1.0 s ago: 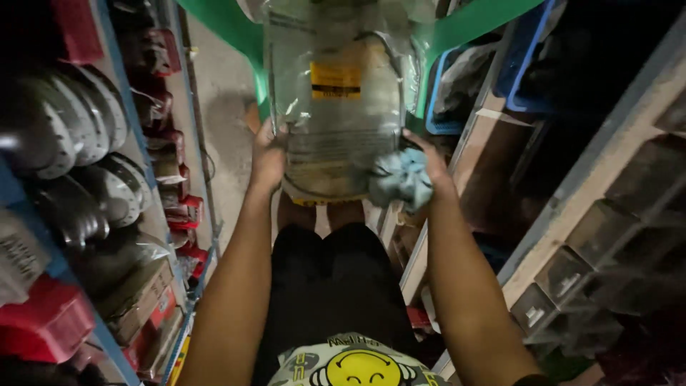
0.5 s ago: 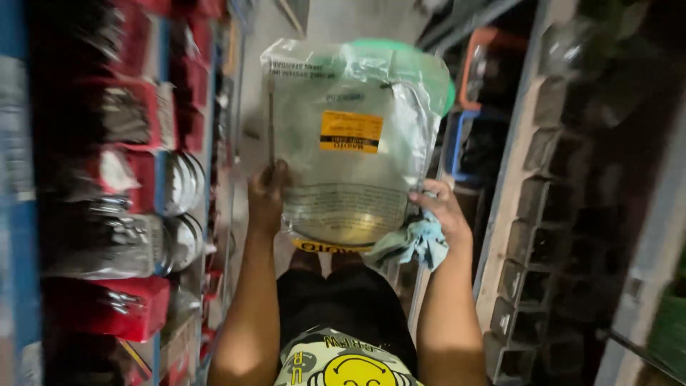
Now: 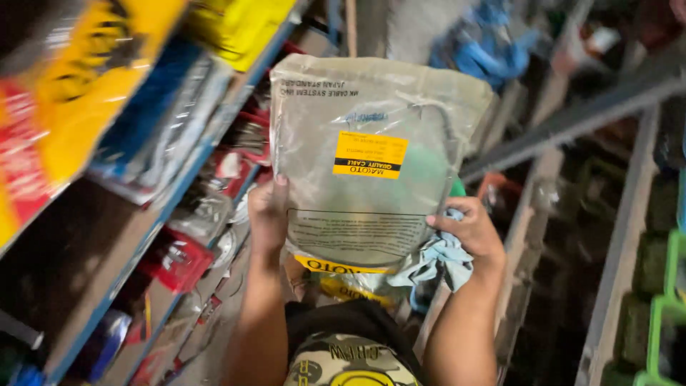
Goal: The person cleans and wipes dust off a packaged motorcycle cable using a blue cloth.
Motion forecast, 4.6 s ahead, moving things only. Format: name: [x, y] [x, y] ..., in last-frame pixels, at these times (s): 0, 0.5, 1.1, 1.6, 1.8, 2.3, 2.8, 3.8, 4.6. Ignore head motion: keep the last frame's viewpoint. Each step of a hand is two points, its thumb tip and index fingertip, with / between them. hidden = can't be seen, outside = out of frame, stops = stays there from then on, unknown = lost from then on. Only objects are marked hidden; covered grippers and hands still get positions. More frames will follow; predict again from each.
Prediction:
clear plastic cable package with yellow label: [367, 172] [257, 202] [91, 227] [67, 214] [79, 209] [84, 204] [105, 205] [93, 197] [92, 187]
light blue cloth: [437, 263] [409, 300] [318, 181] outside [102, 29] [99, 5] outside [107, 64] [67, 116]
left hand: [281, 180]/[289, 203] [110, 262]/[118, 241] outside outside outside/[16, 201] outside [11, 228]/[27, 206] outside/[3, 202] outside
right hand: [425, 223]/[431, 219] [391, 248]/[386, 233] [345, 111]/[347, 113] outside [75, 77]/[95, 53] [118, 60]/outside [87, 78]/[13, 36] [127, 138]/[67, 90] [75, 212]/[31, 190]

